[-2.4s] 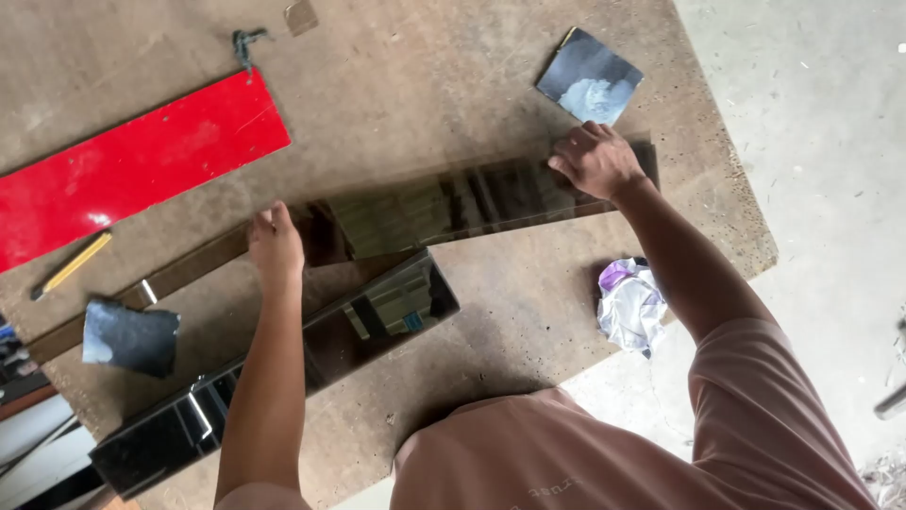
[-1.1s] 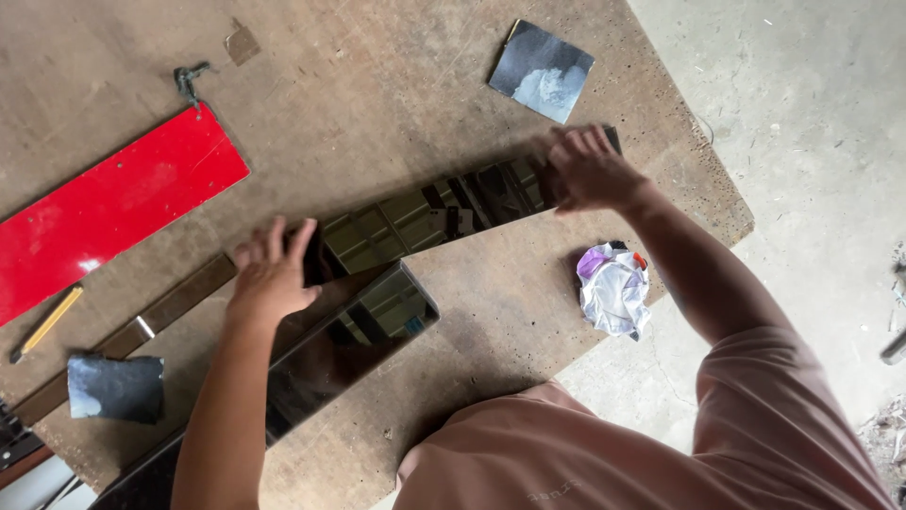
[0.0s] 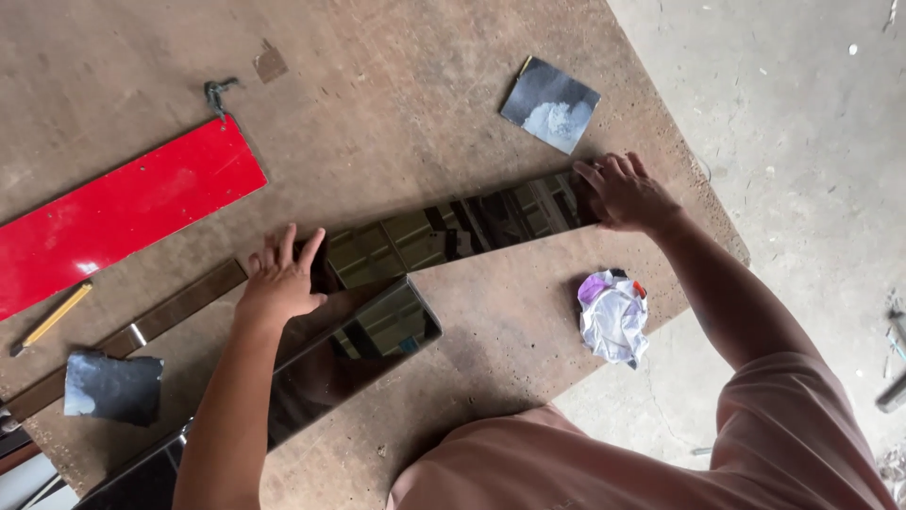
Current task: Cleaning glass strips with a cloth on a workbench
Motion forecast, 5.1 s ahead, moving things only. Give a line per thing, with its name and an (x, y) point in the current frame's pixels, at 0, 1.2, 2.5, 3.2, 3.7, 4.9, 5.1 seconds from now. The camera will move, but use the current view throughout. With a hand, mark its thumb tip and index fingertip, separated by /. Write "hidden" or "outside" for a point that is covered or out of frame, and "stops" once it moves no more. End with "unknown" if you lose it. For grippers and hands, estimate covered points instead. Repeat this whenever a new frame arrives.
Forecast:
white and purple cloth: (613, 317) (613, 317) (613, 317) (613, 317) (613, 317) (624, 336) (632, 312)
tinted glass strip: (276, 399) (276, 399) (327, 408) (368, 461) (425, 454) (401, 463) (405, 460)
left hand: (322, 297)/(318, 230) outside outside outside outside outside outside
right hand: (593, 211)/(577, 160) (408, 352)/(411, 320) (447, 336)/(455, 355) (565, 356)/(576, 363) (567, 344)/(577, 347) (599, 354)/(623, 330) (622, 335)/(625, 313)

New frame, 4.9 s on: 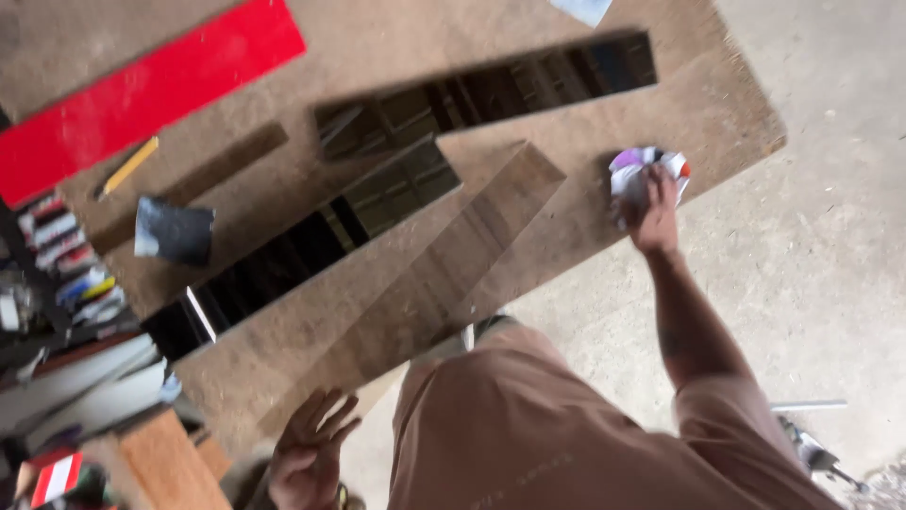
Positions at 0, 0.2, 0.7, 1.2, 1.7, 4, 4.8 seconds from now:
white and purple cloth: (647, 181) (656, 171) (647, 193) (334, 382) (301, 429) (495, 229) (472, 243)
tinted glass strip: (422, 295) (423, 289) (421, 294) (423, 295) (376, 344) (426, 311) (429, 315)
left hand: (312, 453)/(319, 391) (304, 446)/(323, 387) (289, 415)/(330, 373) (279, 410)/(330, 381) (237, 444)/(312, 383) (290, 427)/(334, 414) (291, 428)/(333, 422)
right hand: (620, 197)/(646, 166) (646, 188)/(650, 163) (683, 182)/(664, 181) (334, 422)/(324, 384) (326, 479)/(299, 425) (510, 226)/(490, 209) (470, 242)/(468, 214)

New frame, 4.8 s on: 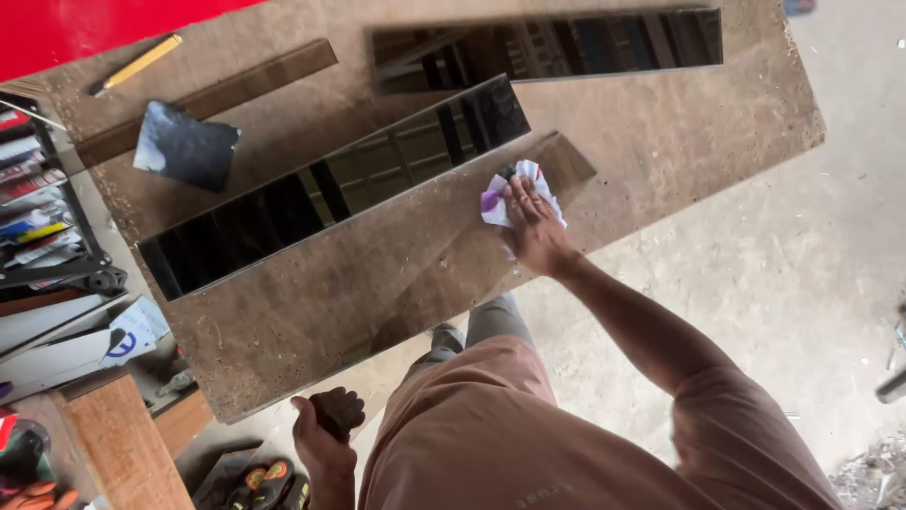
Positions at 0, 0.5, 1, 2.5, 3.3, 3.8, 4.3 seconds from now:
white and purple cloth: (520, 201) (562, 162) (545, 196) (534, 196) (432, 315) (452, 307) (444, 306)
tinted glass strip: (453, 280) (452, 280) (441, 279) (438, 287) (430, 295) (433, 301) (454, 294)
left hand: (295, 391)/(342, 389) (285, 397)/(337, 391) (280, 386)/(324, 390) (274, 404)/(323, 397) (238, 421)/(320, 392) (246, 418)/(316, 394) outside/(305, 412)
right hand: (510, 203)/(512, 173) (528, 178)/(545, 145) (521, 206)/(551, 175) (496, 229)/(514, 184) (436, 343)/(403, 328) (438, 319)/(419, 315) (473, 291)/(442, 309)

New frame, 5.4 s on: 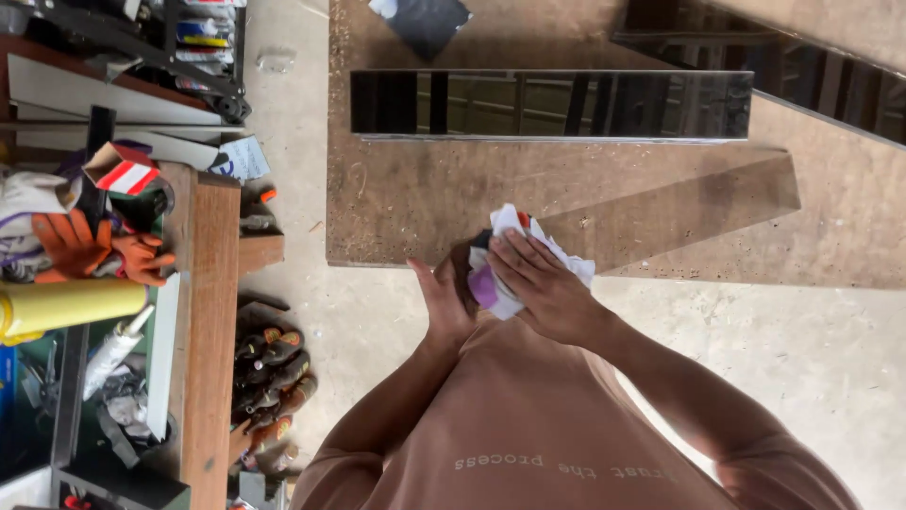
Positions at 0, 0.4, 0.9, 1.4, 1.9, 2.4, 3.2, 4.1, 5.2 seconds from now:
white and purple cloth: (521, 262) (480, 259) (501, 283) (524, 251) (536, 263) (615, 244) (728, 199) (799, 199) (760, 184)
tinted glass strip: (623, 234) (589, 234) (598, 225) (625, 218) (628, 222) (624, 229) (607, 236) (607, 240) (603, 231)
left hand: (411, 242)/(472, 233) (397, 249)/(459, 231) (412, 250)/(473, 219) (460, 228)/(475, 219) (451, 248)/(467, 250) (454, 249)/(473, 258) (445, 248)/(465, 260) (444, 249)/(460, 261) (441, 251)/(460, 267)
right hand: (500, 302)/(481, 263) (473, 317)/(451, 265) (501, 328)/(471, 294) (510, 292)/(512, 235) (523, 308)/(524, 245) (598, 259)/(610, 217) (690, 197)/(729, 167) (752, 182)/(800, 180) (717, 192)/(747, 162)

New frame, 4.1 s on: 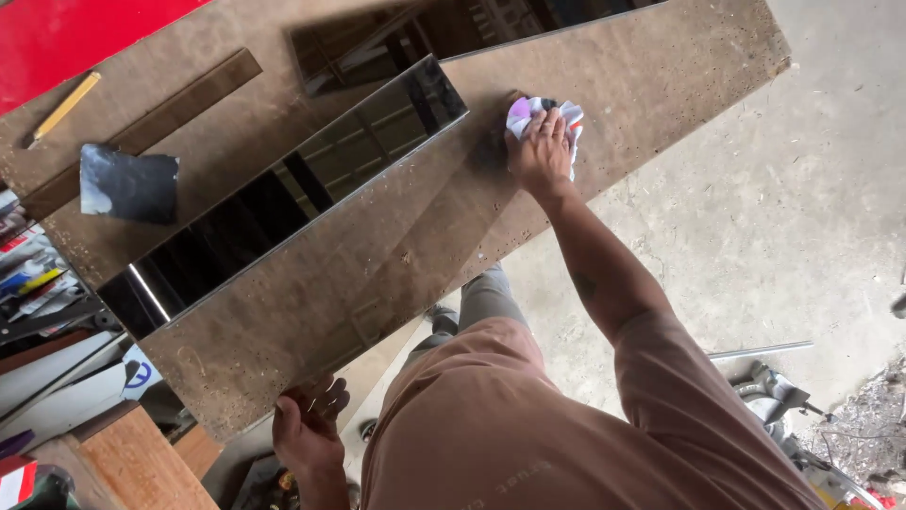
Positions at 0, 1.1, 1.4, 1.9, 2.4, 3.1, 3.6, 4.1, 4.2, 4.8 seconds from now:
white and purple cloth: (545, 133) (510, 140) (473, 198) (481, 194) (337, 344) (607, 147) (579, 104) stops
tinted glass strip: (432, 266) (425, 260) (425, 265) (428, 257) (407, 275) (402, 261) (386, 256) (360, 261) (339, 229) outside
left hand: (279, 396)/(312, 386) (280, 397)/(314, 391) (280, 400)/(311, 386) (272, 400)/(309, 384) (222, 440)/(288, 394) (254, 391)/(287, 376) (208, 388)/(248, 371) outside outside outside
right hand: (501, 143)/(534, 117) (484, 168)/(488, 127) (451, 220)/(442, 185) (458, 248)/(457, 210) (326, 404)/(298, 377) (621, 152)/(644, 191) (522, 121)/(519, 109) (494, 116)/(507, 108) (489, 72)/(506, 60) outside

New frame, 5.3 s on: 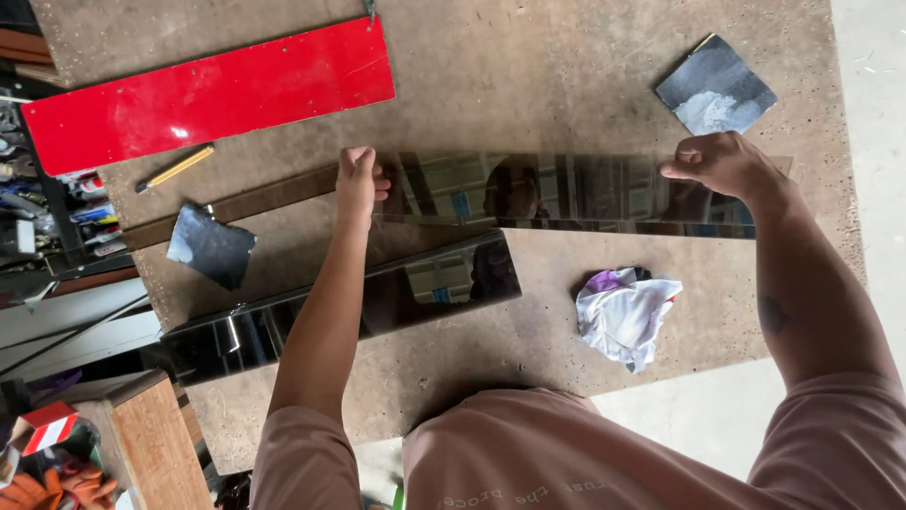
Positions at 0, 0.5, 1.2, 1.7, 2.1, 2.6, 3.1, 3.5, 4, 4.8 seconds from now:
left hand: (367, 151)/(370, 151) (373, 154)/(369, 154) (408, 221)/(445, 159) (416, 227)/(454, 169) (381, 165)/(353, 140) (393, 159)/(371, 146) (325, 188)/(302, 164) (206, 394)/(182, 378) (148, 419)/(128, 411) (176, 410)/(189, 401)
right hand: (664, 169)/(682, 177) (659, 184)/(682, 179) (645, 250)/(631, 163) (646, 241)/(629, 160) (777, 180)/(807, 174) (746, 187)/(786, 176) (577, 267)/(590, 225) (473, 285)/(510, 231) (489, 284)/(506, 268) (533, 246)/(526, 266)

